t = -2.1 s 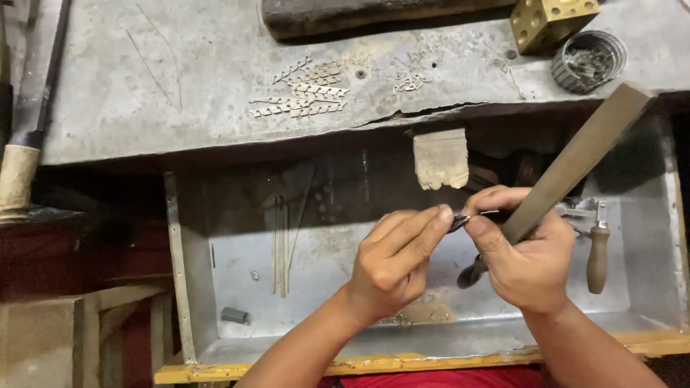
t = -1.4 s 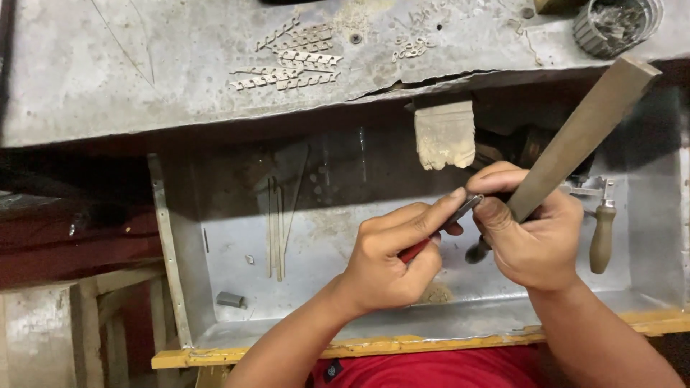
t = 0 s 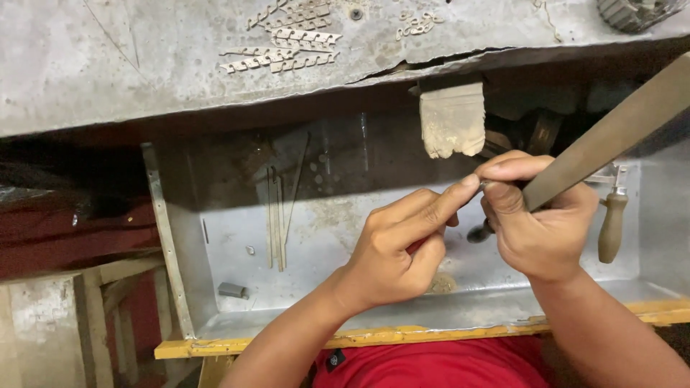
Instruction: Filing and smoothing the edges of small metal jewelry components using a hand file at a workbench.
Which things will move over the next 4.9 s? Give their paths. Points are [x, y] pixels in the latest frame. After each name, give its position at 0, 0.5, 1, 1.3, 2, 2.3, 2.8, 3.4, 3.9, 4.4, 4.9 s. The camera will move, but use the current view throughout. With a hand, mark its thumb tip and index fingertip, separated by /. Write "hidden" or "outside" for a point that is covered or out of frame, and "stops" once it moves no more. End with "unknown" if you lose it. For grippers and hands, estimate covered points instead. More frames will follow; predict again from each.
large flat metal file: [582, 160] [562, 169] [561, 166] [556, 174] [572, 158] [577, 163] [549, 155] [504, 226] [514, 240] [505, 207] [525, 224]
red-handled pliers: [444, 221] [448, 216] [443, 221] [440, 224] [450, 217] [457, 213] [417, 203] [415, 174] stops
small metal jewelry link: [483, 183] [482, 185] [480, 183] [482, 187] [486, 186] [486, 190] [459, 179] [464, 158] [465, 162] stops
left hand: [426, 225]/[469, 185] [429, 223]/[468, 185] [434, 225]/[465, 184] [428, 223]/[463, 191] [427, 222]/[466, 189] [428, 218]/[469, 192] [427, 204]/[453, 181] [418, 166]/[456, 164] [419, 160]/[457, 165] [436, 166]/[461, 165] [441, 166]/[463, 163]
right hand: [493, 183]/[492, 176] [482, 186]/[479, 177] [483, 187]/[477, 177] [480, 190]/[476, 182] [493, 183]/[480, 182] [490, 187]/[481, 183] [483, 184]/[470, 169] [538, 295]/[524, 237] [554, 303]/[521, 246] [549, 268]/[513, 207] [580, 290]/[532, 233]

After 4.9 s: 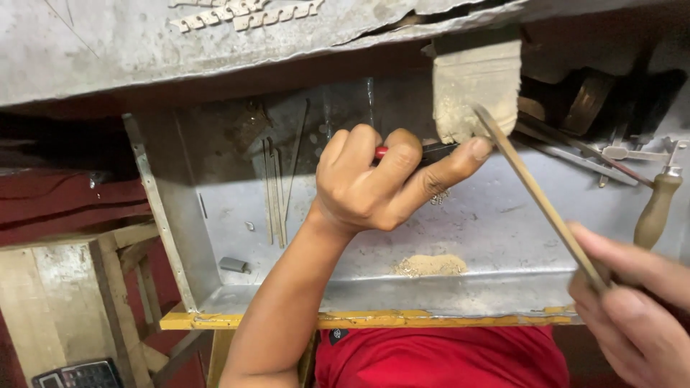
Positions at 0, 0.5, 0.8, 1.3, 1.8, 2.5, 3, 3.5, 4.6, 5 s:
large flat metal file: [552, 216] [542, 221] [502, 160] [534, 222] [546, 165] [530, 202] [477, 145] [482, 151] [672, 149] [638, 131]
red-handled pliers: [427, 154] [426, 156] [425, 154] [423, 154] [422, 155] [419, 159] [419, 153] [424, 156] [452, 179] [457, 220]
small metal jewelry link: [492, 141] [485, 139] [482, 140] [477, 142] [471, 144] [467, 149] hidden hidden [487, 149] [502, 203]
left hand: [455, 146]/[482, 147] [428, 144]/[475, 146] [445, 152]/[474, 140] [441, 150]/[468, 149] [432, 154]/[463, 148] [427, 154]/[461, 150] [443, 153]/[463, 143] [431, 162]/[468, 150] [465, 181]/[474, 146] [465, 242]/[498, 199]
right hand: [611, 299]/[559, 226] [595, 299]/[570, 231] [542, 225]/[533, 172] [580, 295]/[556, 230] [601, 260]/[567, 185] [577, 280]/[548, 216] [525, 216]/[518, 159] [521, 217]/[523, 166] [543, 188]/[547, 159] [512, 212]/[513, 187]

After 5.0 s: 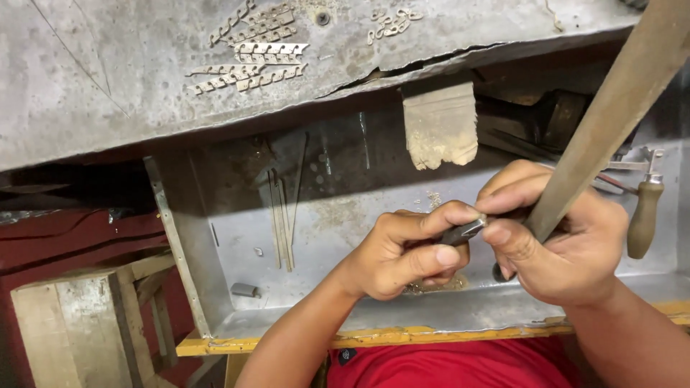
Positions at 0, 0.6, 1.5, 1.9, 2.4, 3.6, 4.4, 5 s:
large flat metal file: [588, 151] [593, 152] [503, 208] [590, 146] [595, 150] [470, 158] [460, 165] [453, 164]
red-handled pliers: [444, 237] [443, 238] [419, 194] [411, 195] [439, 232] [413, 182] stops
small metal jewelry link: [482, 220] [488, 223] [473, 162] [465, 159] [494, 202] hidden hidden hidden
left hand: [452, 257]/[479, 216] [454, 257]/[477, 217] [410, 192]/[461, 169] [420, 192]/[454, 165] [458, 236]/[475, 201] [429, 172]/[462, 167] [436, 174]/[456, 162] [426, 173]/[459, 169]
right hand: [490, 227]/[490, 205] [494, 226]/[490, 209] [534, 273]/[525, 230] [522, 194]/[515, 136] [504, 205]/[505, 194] [512, 220]/[510, 184] stops

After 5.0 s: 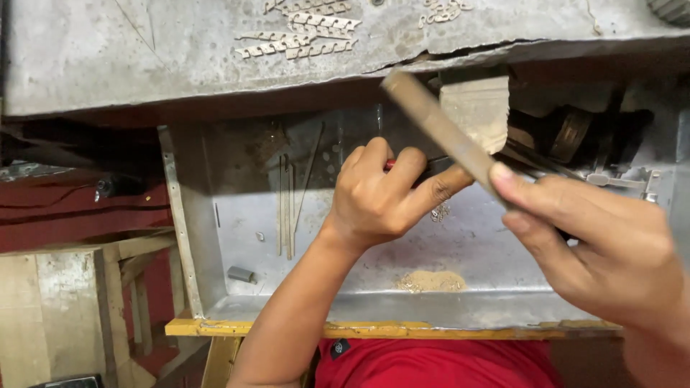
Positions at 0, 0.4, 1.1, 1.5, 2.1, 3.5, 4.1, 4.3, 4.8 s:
large flat metal file: [469, 157] [536, 237] [609, 158] [620, 168] [613, 146] [515, 232] [527, 235] [512, 209] [534, 233]
red-handled pliers: [431, 168] [434, 168] [458, 214] [455, 216] [447, 224] [440, 169] stops
small metal jewelry link: hidden [492, 156] [497, 192] [501, 194] [503, 209] [484, 160] stops
left hand: [443, 164]/[478, 159] [455, 157]/[489, 156] [458, 215]/[478, 193] [464, 223]/[484, 193] [462, 229]/[479, 203] [450, 176]/[476, 163] [445, 168]/[476, 166] [453, 169]/[477, 165] [451, 162]/[477, 164]
right hand: [521, 219]/[518, 178] [578, 293]/[556, 246] [506, 204]/[502, 184] [505, 201]/[519, 191] [513, 208]/[503, 202] [543, 289]/[530, 249] [563, 296]/[547, 252] [541, 270]/[535, 225] [576, 298]/[558, 248]

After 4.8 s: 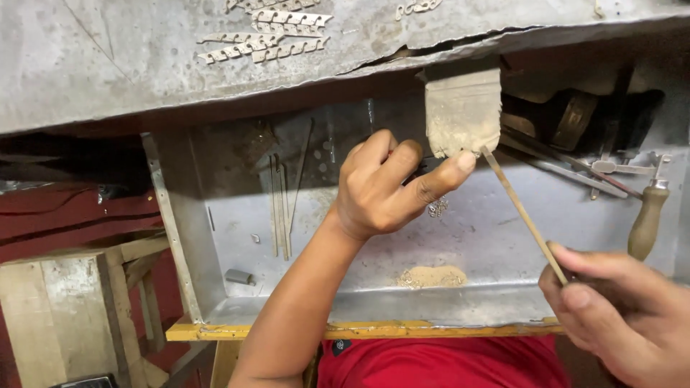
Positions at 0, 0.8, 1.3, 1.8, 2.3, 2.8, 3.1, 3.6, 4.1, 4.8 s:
large flat metal file: [534, 232] [507, 192] [534, 236] [542, 195] [462, 161] [470, 152] [526, 219] [471, 185] [443, 160] [439, 163]
red-handled pliers: [426, 166] [427, 165] [427, 165] [428, 167] [424, 166] [426, 165] [427, 168] [423, 169] [419, 177] [416, 178]
left hand: [444, 159]/[471, 162] [443, 161]/[471, 159] [449, 157]/[471, 159] [436, 165]/[471, 161] [435, 165]/[459, 161] [436, 166]/[469, 157] [449, 165]/[469, 164] [445, 169]/[447, 167] [438, 166]/[458, 167] [441, 171]/[439, 180]
right hand: [579, 300]/[559, 247] [540, 246]/[535, 208] [578, 306]/[557, 250] [578, 273]/[566, 214] [512, 227]/[509, 183] [512, 219]/[510, 177] [561, 287]/[550, 237] [514, 250]/[514, 206] [491, 227]/[479, 178] [461, 230]/[478, 157]

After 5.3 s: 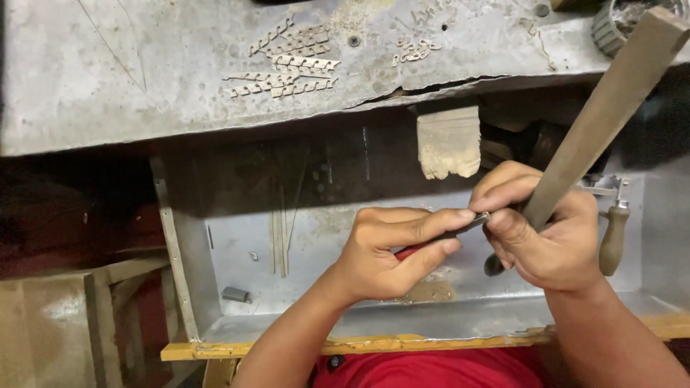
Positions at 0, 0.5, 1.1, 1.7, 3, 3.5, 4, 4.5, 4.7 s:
large flat metal file: [577, 156] [582, 156] [498, 245] [508, 256] [581, 175] [507, 247] [456, 165] [525, 244] [518, 231]
red-handled pliers: [437, 237] [442, 236] [417, 194] [416, 192] [444, 236] [422, 195] [419, 189] [419, 195] [382, 213]
small metal jewelry link: [485, 217] [486, 211] [467, 182] [466, 182] [485, 209] [467, 181] [466, 182] [464, 184] [428, 202]
left hand: [455, 244]/[465, 216] [453, 233]/[469, 214] [437, 188]/[462, 187] [444, 180]/[460, 183] [457, 235]/[472, 209] [421, 192]/[464, 188] [436, 176]/[465, 179] [428, 180]/[460, 188] [399, 210]/[418, 206]
right hand: [496, 215]/[479, 208] [494, 211]/[483, 187] [530, 300]/[512, 260] [544, 312]/[526, 269] [494, 212]/[496, 204] [536, 296]/[517, 258] [498, 217]/[493, 179] [560, 300]/[544, 256] [555, 292]/[538, 247]

